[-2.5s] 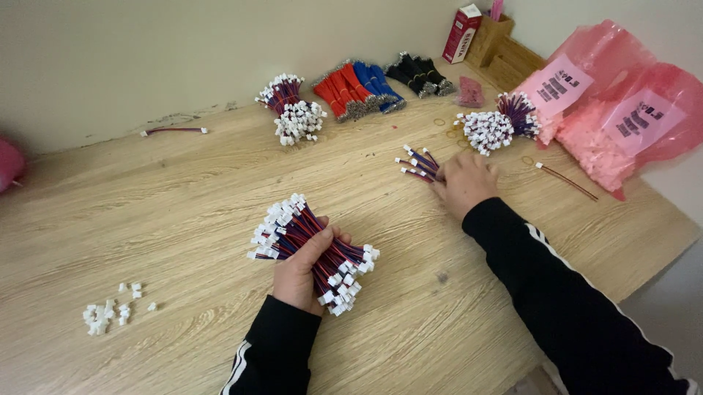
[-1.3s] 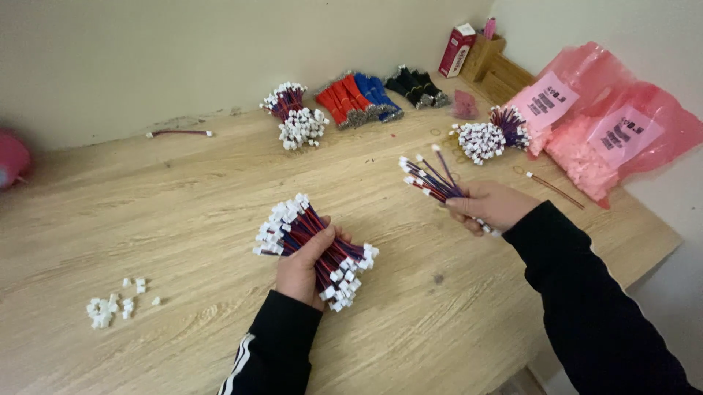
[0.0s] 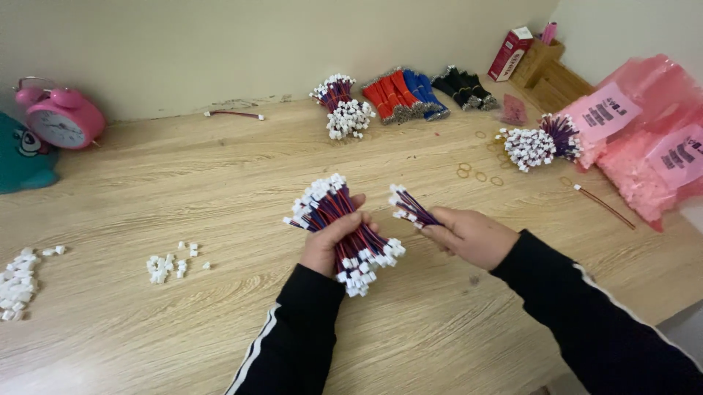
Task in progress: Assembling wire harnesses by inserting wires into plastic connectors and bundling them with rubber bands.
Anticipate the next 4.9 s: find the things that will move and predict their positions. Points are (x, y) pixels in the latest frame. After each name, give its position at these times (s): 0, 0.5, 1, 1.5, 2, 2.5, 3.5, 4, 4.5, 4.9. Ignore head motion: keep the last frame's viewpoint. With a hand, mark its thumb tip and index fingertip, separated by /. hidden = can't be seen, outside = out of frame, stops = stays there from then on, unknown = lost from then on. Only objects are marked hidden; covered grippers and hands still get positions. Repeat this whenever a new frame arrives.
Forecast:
large bundle of wires with white connectors: (345, 232) (350, 236) (361, 239) (361, 240) (379, 244) (385, 234) (368, 242) (371, 242) (377, 242) (380, 244)
small bunch of wires with white connectors: (423, 216) (431, 228) (455, 227) (434, 224) (427, 216) hidden hidden hidden hidden hidden
yellow rubber band: (462, 173) (462, 173) (462, 173) (462, 173) (462, 173) (462, 173) (462, 172) (440, 179) (420, 225) (420, 229)
left hand: (364, 218)/(365, 199) (378, 229)/(375, 206) (395, 237)/(390, 212) (399, 239)/(391, 214) (418, 237)/(403, 215) (411, 227)/(407, 202) (393, 229)/(390, 222) (397, 233)/(391, 228) (404, 239)/(403, 235) (406, 241)/(395, 244)
right hand: (423, 228)/(431, 239) (429, 236)/(431, 227) (426, 242)/(431, 238) (417, 227)/(413, 226) (402, 194)/(405, 203) (400, 202)/(394, 173) (458, 179)/(463, 175) (437, 180)/(440, 185) (412, 229)/(414, 231) (419, 222)/(414, 227)

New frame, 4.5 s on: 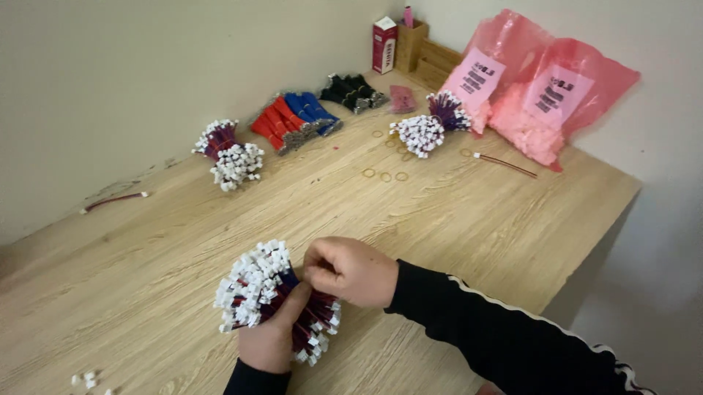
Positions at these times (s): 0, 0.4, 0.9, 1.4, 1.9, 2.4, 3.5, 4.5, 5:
large bundle of wires with white connectors: (280, 298) (285, 298) (283, 297) (299, 290) (289, 307) (281, 315) (261, 279) (281, 308) (291, 289)
yellow rubber band: (302, 274) (310, 275) (325, 274) (334, 262) hidden hidden (262, 291) hidden hidden
left hand: (307, 284)/(307, 279) (312, 284)/(301, 293) (308, 281)/(296, 289) (315, 287)/(303, 291) (296, 296)/(294, 276) (287, 298)/(283, 270) (268, 282)/(265, 281) (307, 296)/(298, 273) (311, 303)/(264, 262)
right hand: (308, 273)/(313, 273) (316, 262)/(314, 268) (337, 266)/(344, 274) (331, 258)/(304, 224) (334, 300)/(292, 275) (338, 272)/(309, 247) (297, 322)/(264, 291) (253, 309)/(240, 290) (248, 282)/(256, 263)

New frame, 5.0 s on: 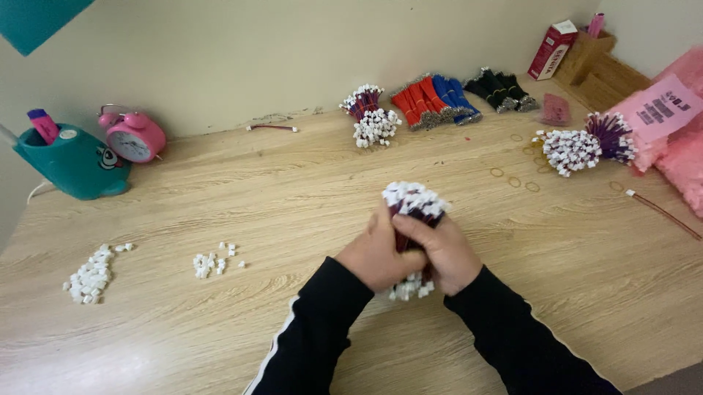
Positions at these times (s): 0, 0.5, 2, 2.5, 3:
large bundle of wires with white connectors: (412, 238) (411, 246) (319, 125) stops
left hand: (428, 255)/(391, 209) (427, 251)/(410, 221) (307, 189)/(314, 179) unknown
right hand: (385, 216)/(389, 206) (400, 218)/(394, 206) (403, 193)/(393, 182) unknown

